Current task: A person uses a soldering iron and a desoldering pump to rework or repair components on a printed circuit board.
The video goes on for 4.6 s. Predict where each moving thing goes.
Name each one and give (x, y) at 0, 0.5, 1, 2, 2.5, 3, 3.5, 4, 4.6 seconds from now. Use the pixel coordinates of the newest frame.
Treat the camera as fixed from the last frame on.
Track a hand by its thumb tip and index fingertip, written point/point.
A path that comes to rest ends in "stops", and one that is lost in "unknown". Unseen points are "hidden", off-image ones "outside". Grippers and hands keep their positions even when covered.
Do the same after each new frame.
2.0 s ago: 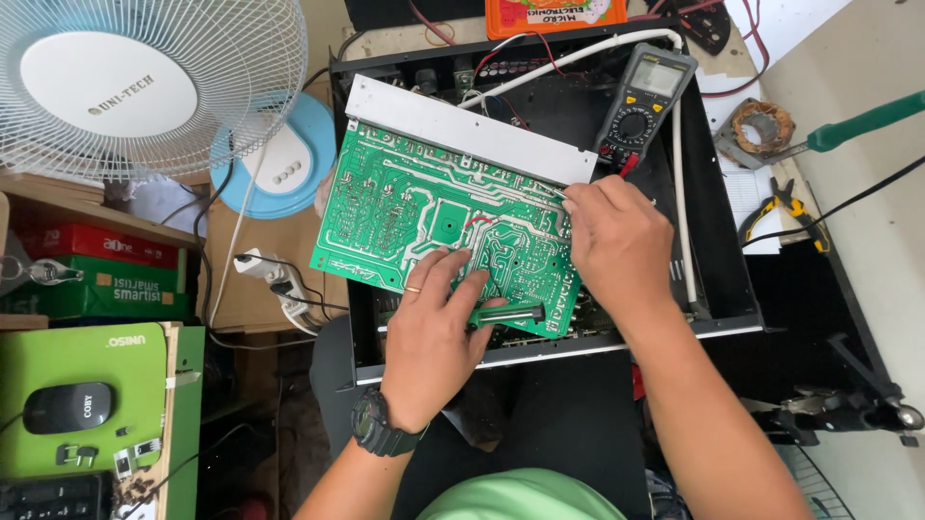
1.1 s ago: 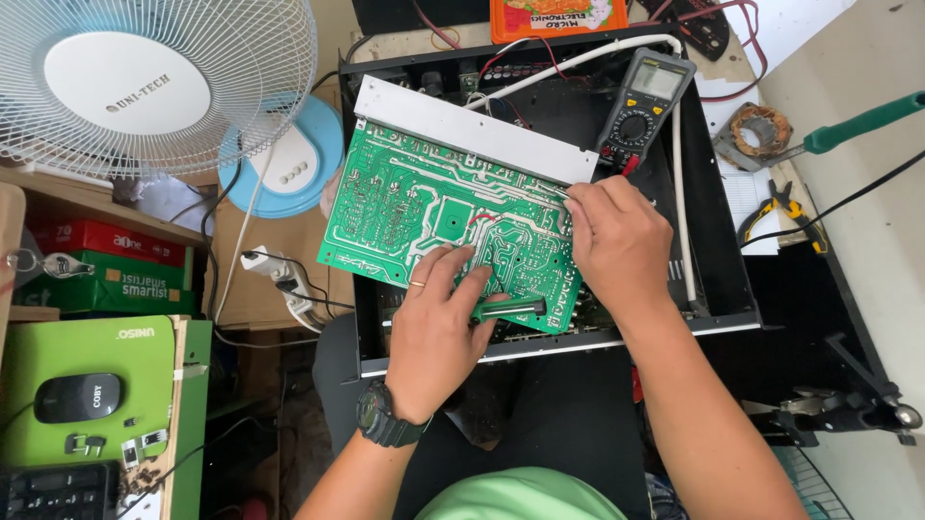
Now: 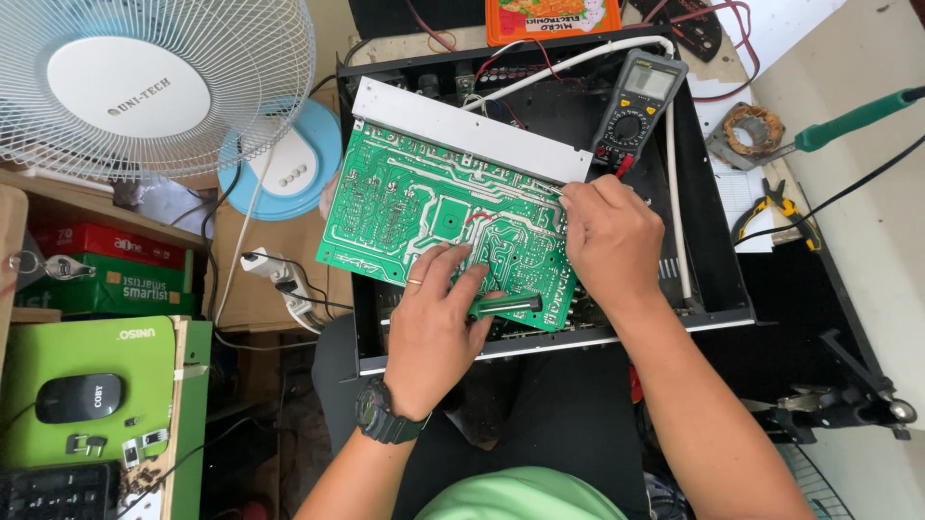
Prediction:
thin metal tweezers: (556, 192) (556, 191) (551, 190) (550, 190) (530, 183) stops
right hand: (568, 196)/(565, 200) (566, 195)/(567, 196) (562, 197)/(560, 197) (561, 196)/(560, 197) (538, 190)/(540, 191) (537, 188)/(537, 189) (539, 188)/(538, 190) (533, 189)/(534, 188) (530, 188)/(533, 192)

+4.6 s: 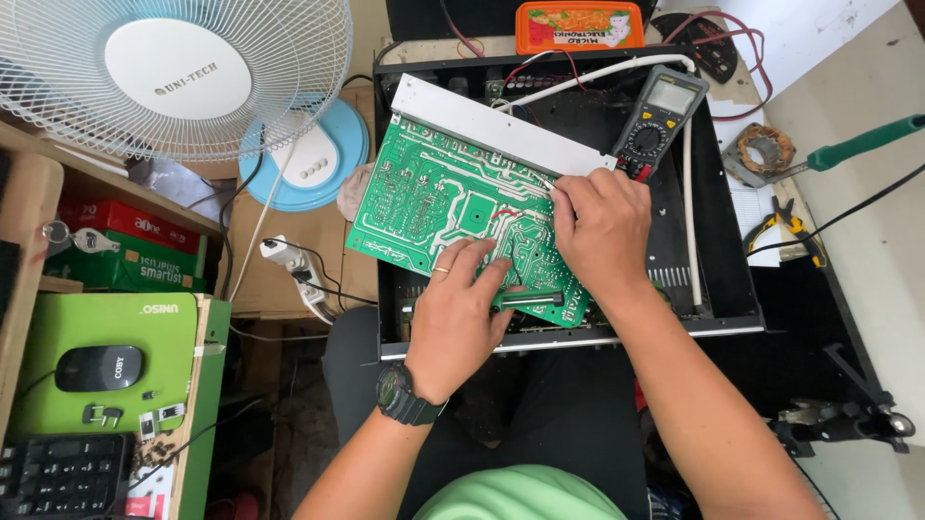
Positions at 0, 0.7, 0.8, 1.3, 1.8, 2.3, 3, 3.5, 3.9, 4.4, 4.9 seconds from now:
right hand: (557, 189)/(559, 193) (555, 189)/(557, 187) (556, 188)/(558, 187) (555, 189)/(554, 190) (553, 188)/(554, 189) (554, 185)/(555, 188) (558, 185)/(556, 187) (556, 184)/(557, 183) (552, 187)/(554, 186) (562, 186)/(556, 189) (542, 182)/(545, 180)

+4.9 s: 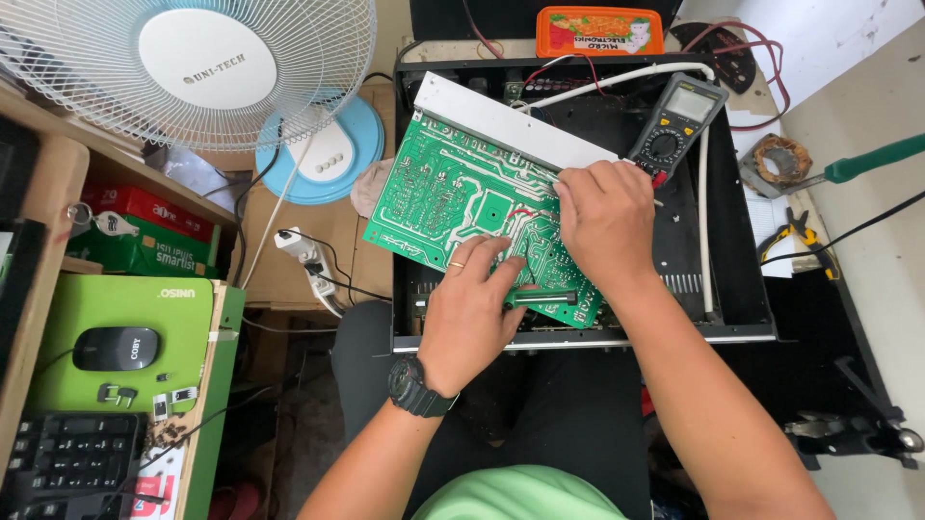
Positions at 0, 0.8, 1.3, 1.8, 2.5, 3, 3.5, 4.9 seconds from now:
green and silver desoldering pump: (522, 296) (522, 297) (522, 297) (521, 295) (521, 296) (521, 297) (519, 299) (446, 257)
left hand: (529, 291)/(518, 265) (528, 290)/(518, 264) (526, 293)/(518, 266) (522, 300)/(517, 266) (526, 293)/(517, 266) (527, 291)/(518, 264) (528, 288)/(518, 264) (475, 264)/(471, 245)

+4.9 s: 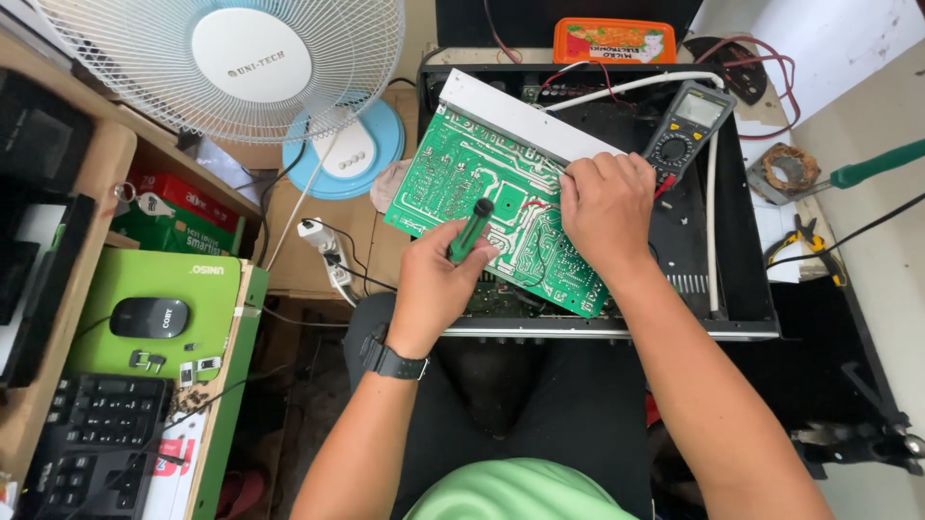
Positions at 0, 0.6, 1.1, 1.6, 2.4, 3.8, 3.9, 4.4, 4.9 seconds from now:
green and silver desoldering pump: (462, 243) (488, 291) (518, 283) (525, 286) (523, 288) (542, 260) (545, 258) (635, 264) hidden
thin metal tweezers: hidden hidden hidden hidden hidden (670, 247) (670, 247) (688, 235) (758, 239)
left hand: (489, 251)/(486, 232) (495, 289)/(508, 276) (501, 290)/(513, 260) (517, 294)/(515, 258) (520, 289)/(513, 261) (541, 253)/(550, 249) (545, 253)/(554, 250) (598, 285)/(603, 228) (679, 238)/(681, 245)
right hand: (566, 176)/(572, 178) (569, 176)/(574, 181) (568, 176)/(572, 178) (571, 174)/(571, 179) (572, 173)/(572, 179) (679, 264)/(681, 260) (680, 261)/(682, 263) (694, 254)/(697, 236) (764, 262)/(772, 243)

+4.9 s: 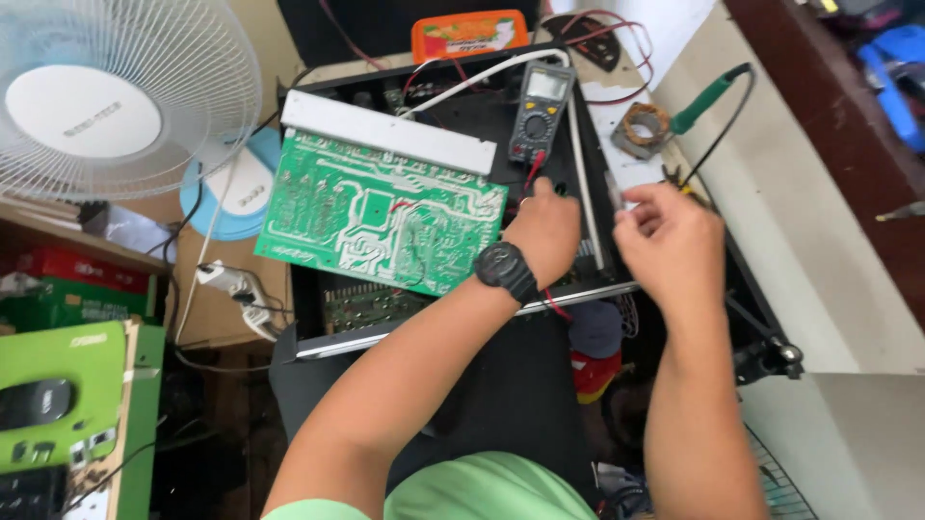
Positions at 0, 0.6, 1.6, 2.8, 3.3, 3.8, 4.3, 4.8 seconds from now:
green-handled soldering iron: (687, 117) (687, 117) (713, 127) (534, 206) stops
thin metal tweezers: (616, 196) (628, 213) (345, 148) (377, 155) (384, 156) stops
left hand: (559, 210)/(563, 215) (614, 222)/(625, 216) (373, 161)/(366, 150) (391, 163)/(390, 153) (402, 163)/(394, 155) stops
right hand: (625, 217)/(628, 198) (624, 225)/(634, 218) (739, 155)/(722, 138) (550, 211)/(550, 201) (549, 208)/(551, 199) (548, 208)/(549, 198) stops

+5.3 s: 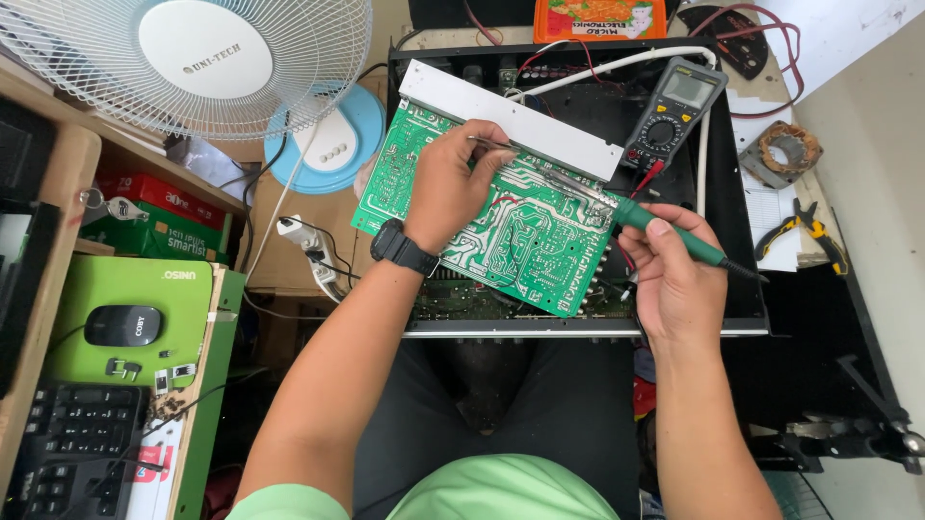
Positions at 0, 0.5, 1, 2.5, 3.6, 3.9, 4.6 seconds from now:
right hand: (654, 223)/(654, 213) (650, 221)/(653, 210) (647, 222)/(652, 211) (637, 232)/(646, 216) (636, 231)/(644, 217) (651, 233)/(655, 221) (657, 234)/(657, 222)

